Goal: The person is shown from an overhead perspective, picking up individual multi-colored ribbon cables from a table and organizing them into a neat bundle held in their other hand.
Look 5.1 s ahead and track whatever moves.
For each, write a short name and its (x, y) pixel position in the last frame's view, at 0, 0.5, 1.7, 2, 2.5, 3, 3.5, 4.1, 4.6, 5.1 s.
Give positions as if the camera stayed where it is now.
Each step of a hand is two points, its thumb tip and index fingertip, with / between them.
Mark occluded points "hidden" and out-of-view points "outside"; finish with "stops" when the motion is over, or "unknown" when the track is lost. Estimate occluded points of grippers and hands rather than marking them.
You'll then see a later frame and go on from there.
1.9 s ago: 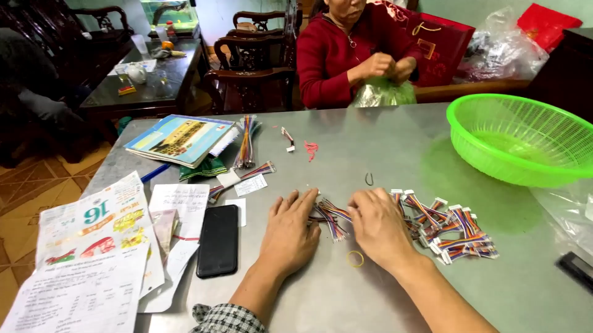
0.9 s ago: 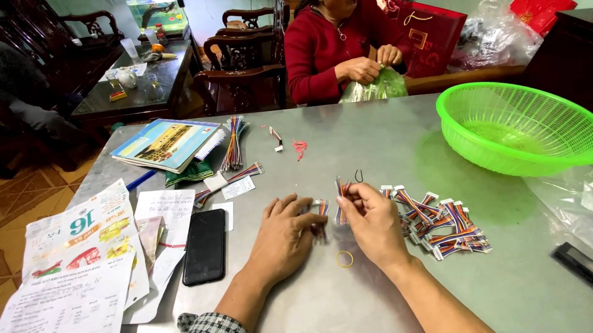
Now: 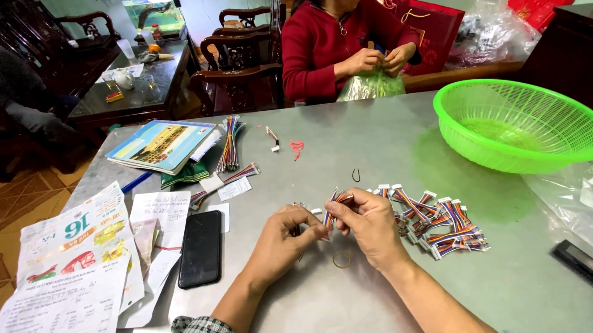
multi-colored ribbon cable: (334, 208) (331, 206) (335, 201) (309, 243) (327, 206) (327, 208) (327, 211) (323, 213) (325, 210) (331, 208)
small white plastic connector: hidden hidden hidden (270, 189) (310, 210) (308, 208) (313, 211) stops
left hand: (326, 229)/(326, 239) (318, 220)/(318, 233) (312, 222)/(310, 224) (266, 192)/(273, 190) (307, 212)/(312, 201) (305, 207)/(313, 198) (309, 209)/(316, 204) (310, 213)/(316, 206) (313, 209)/(317, 208) (314, 219)/(318, 202)
right hand: (328, 204)/(333, 212) (332, 199)/(336, 206) (326, 211)/(333, 216) (301, 253)/(301, 251) (322, 213)/(323, 216) (322, 216)/(325, 220) (322, 222)/(328, 227) (318, 226)/(321, 227) (323, 217)/(321, 217) (325, 219)/(328, 216)

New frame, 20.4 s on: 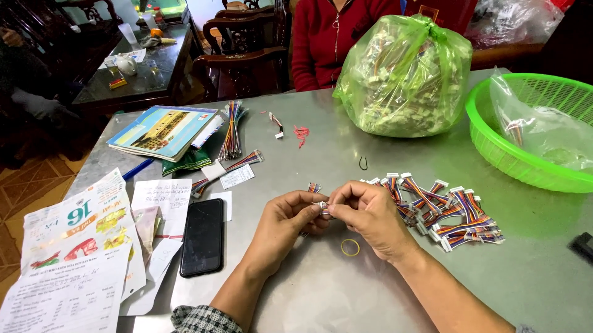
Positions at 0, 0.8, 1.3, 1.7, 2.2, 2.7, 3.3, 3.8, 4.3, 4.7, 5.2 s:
multi-colored ribbon cable: (327, 210) (326, 210) (373, 186) hidden hidden hidden hidden hidden hidden hidden hidden
multi-colored ribbon cable: hidden hidden (322, 218) (317, 224) (319, 223) (335, 197) (339, 196) (341, 193) (348, 198) (337, 196) (336, 196)
small white plastic connector: (322, 207) (324, 206) (358, 184) hidden hidden hidden hidden hidden hidden hidden hidden
small white plastic connector: hidden hidden (297, 214) (297, 214) (297, 214) (297, 214) (297, 214) (297, 214) (297, 214) (310, 211) (312, 215)
left hand: (320, 208)/(326, 199) (322, 208)/(329, 201) (273, 183)/(279, 191) (293, 216)/(296, 212) (303, 211)/(311, 205) (312, 209)/(318, 205) (325, 215)/(325, 231) (330, 212)/(336, 230) (297, 208)/(300, 200) (306, 219)/(311, 206) (310, 221)/(314, 213)
right hand: (324, 208)/(331, 208) (326, 212)/(330, 208) (364, 187)/(364, 178) (337, 224)/(333, 220) (331, 225)/(333, 225) (329, 199)/(333, 203) (329, 197)/(333, 205) (337, 190)/(342, 196) (337, 187)/(337, 185) (328, 198)/(330, 198) (328, 207)/(327, 203)

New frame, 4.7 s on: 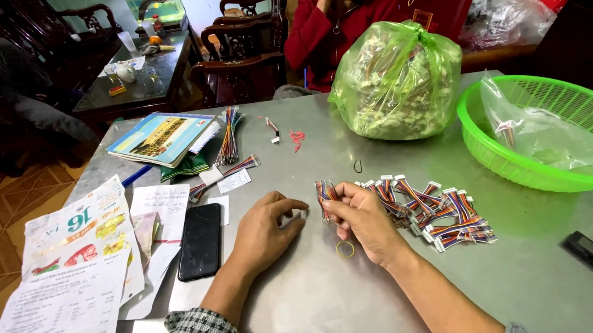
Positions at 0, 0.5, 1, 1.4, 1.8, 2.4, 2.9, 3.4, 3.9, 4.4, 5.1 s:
small white plastic connector: (303, 215) (305, 218) (309, 205) (316, 210) (313, 207) (310, 206) (311, 209) (311, 207) (313, 208) stops
left hand: (300, 223)/(306, 209) (304, 224)/(308, 216) (305, 204)/(315, 203) (315, 206)/(321, 209) (311, 207)/(318, 200) (310, 206)/(313, 203) (305, 211)/(316, 203) (315, 214)/(320, 201) (316, 213)/(321, 201) (316, 214)/(322, 201) (315, 206)/(317, 211)

